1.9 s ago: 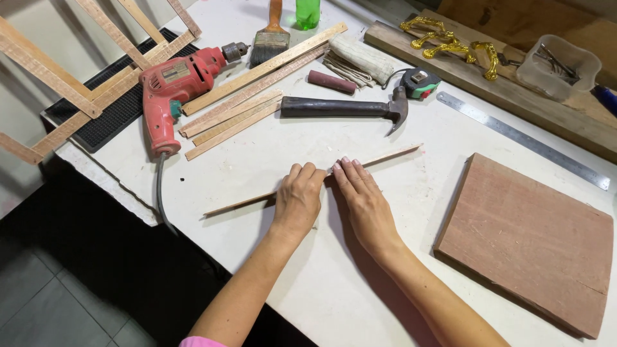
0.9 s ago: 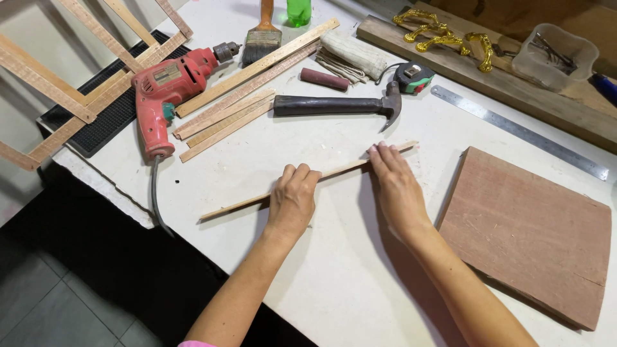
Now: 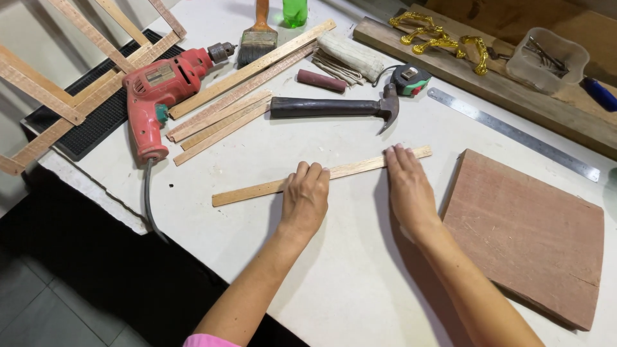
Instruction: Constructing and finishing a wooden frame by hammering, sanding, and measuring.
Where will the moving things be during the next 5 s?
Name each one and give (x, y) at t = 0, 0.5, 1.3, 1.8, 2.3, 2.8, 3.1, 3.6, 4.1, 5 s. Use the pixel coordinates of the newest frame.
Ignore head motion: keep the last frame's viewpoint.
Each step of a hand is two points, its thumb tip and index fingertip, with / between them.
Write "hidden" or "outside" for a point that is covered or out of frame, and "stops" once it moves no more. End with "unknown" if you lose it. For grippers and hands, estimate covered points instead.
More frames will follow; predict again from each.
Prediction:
right hand: (414, 176)/(389, 146) (353, 193)/(338, 165) (353, 192)/(337, 164) (400, 169)/(390, 142) (412, 174)/(391, 146) (354, 193)/(335, 165) (412, 169)/(391, 144) (361, 194)/(338, 165) (425, 179)/(406, 143) (376, 175)/(361, 142)

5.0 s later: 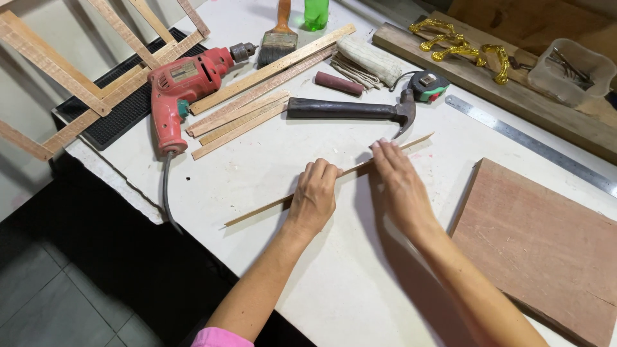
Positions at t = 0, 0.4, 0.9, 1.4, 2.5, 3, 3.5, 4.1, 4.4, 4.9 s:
left hand: (333, 177)/(338, 176) (330, 176)/(337, 176) (331, 177)/(337, 178) (332, 178)/(337, 182) (333, 183)/(337, 186) (333, 182)/(337, 185) (333, 183)/(337, 188) (332, 183)/(337, 189) (333, 183)/(339, 185) (327, 181)/(336, 183)
right hand: (392, 176)/(378, 142) (399, 173)/(379, 143) (399, 184)/(372, 143) (427, 164)/(409, 136) (418, 174)/(407, 145) (386, 185)/(368, 157) (381, 185)/(366, 155) (447, 169)/(431, 139) (381, 196)/(357, 165) (391, 182)/(379, 154)

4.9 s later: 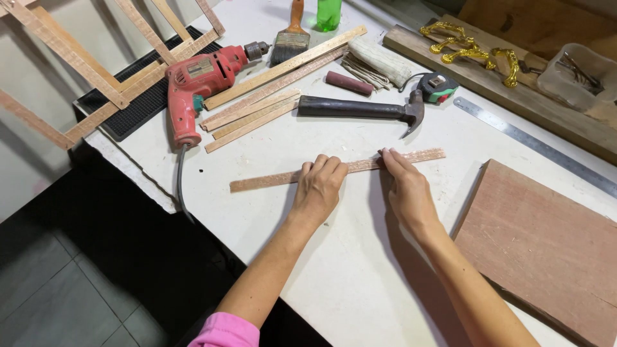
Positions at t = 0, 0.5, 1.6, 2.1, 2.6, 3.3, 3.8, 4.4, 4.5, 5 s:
folded maroon sandpaper: (383, 154) (328, 157) (336, 168) (260, 167) (293, 167) (303, 169) (302, 165) (252, 166) (289, 163) (248, 173)
left hand: (332, 174)/(341, 177) (329, 164)/(321, 150) (327, 182)/(331, 171) (254, 184)/(259, 173) (283, 180)/(289, 174) (293, 182)/(299, 176) (295, 178)/(298, 172) (247, 179)/(250, 173) (280, 178)/(283, 172) (239, 187)/(244, 179)
right hand: (394, 177)/(383, 149) (354, 174)/(346, 154) (348, 179)/(343, 168) (346, 181)/(342, 168) (341, 192)/(340, 161) (333, 194)/(333, 163) (334, 193)/(333, 163) (334, 194)/(333, 164) (335, 194)/(334, 164) (347, 184)/(332, 166)

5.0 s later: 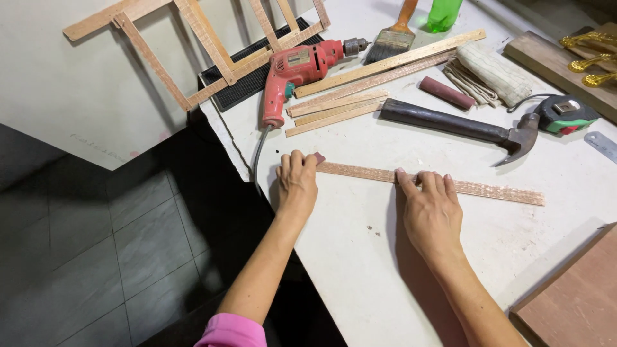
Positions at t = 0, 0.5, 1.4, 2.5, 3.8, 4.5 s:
thin wooden strip: (416, 180) (418, 183) (417, 182) (417, 176) (408, 172) (403, 173)
folded maroon sandpaper: (317, 160) (394, 173) (344, 159) (443, 189) (464, 184) (517, 182)
left hand: (307, 171)/(313, 164) (382, 183)/(388, 181) (338, 170)/(341, 170) (392, 176)/(396, 172) (394, 177)/(409, 165) (402, 182)/(404, 185)
right hand: (415, 191)/(402, 170) (414, 188)/(409, 175) (416, 187)/(409, 174) (416, 194)/(436, 170) (446, 189)/(458, 163) (483, 198)/(494, 170)

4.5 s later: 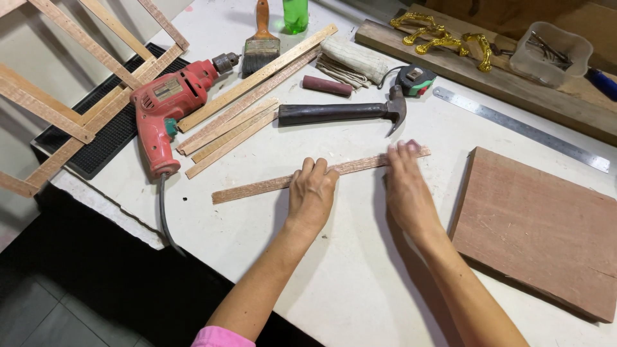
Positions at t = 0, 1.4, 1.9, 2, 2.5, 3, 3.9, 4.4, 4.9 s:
thin wooden strip: (323, 173) (321, 172) (320, 176) (316, 175) (331, 176) (321, 174) (261, 98) (252, 70) (258, 70)
folded maroon sandpaper: (411, 150) (394, 151) (447, 165) (444, 165) (434, 173) stops
left hand: (324, 182)/(327, 184) (323, 177)/(326, 181) (326, 182)/(331, 185) (328, 181)/(334, 183) (328, 185)/(335, 171) (311, 184)/(324, 167) (256, 107)/(263, 91) (246, 80)/(253, 65) (253, 74)/(257, 65)
right hand: (393, 173)/(393, 147) (393, 178)/(378, 152) (438, 189)/(432, 162) (423, 191)/(421, 163) (373, 179)/(360, 161) (363, 176)/(341, 156) (300, 92)/(277, 76) (292, 70)/(266, 49) (288, 63)/(271, 49)

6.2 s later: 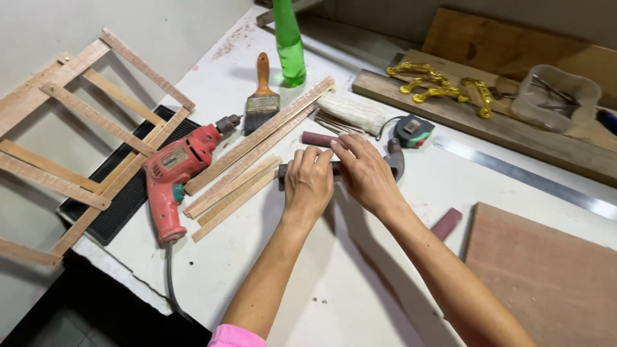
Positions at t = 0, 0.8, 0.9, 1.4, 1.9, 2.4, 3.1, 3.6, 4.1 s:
orange pencil: hidden outside outside outside outside outside outside (510, 345) (510, 345)
square brown wooden board: (548, 281) (548, 281) (548, 281) (548, 281) (548, 281) (548, 281) (548, 281) (559, 288) (553, 270)
left hand: (327, 165)/(331, 152) (548, 283)/(556, 274) (581, 302)/(590, 291) outside outside outside outside (507, 335)/(506, 300) (502, 322)/(497, 259)
right hand: (343, 169)/(335, 144) (563, 292)/(578, 269) (598, 311)/(614, 288) outside outside outside outside outside/(611, 336) outside

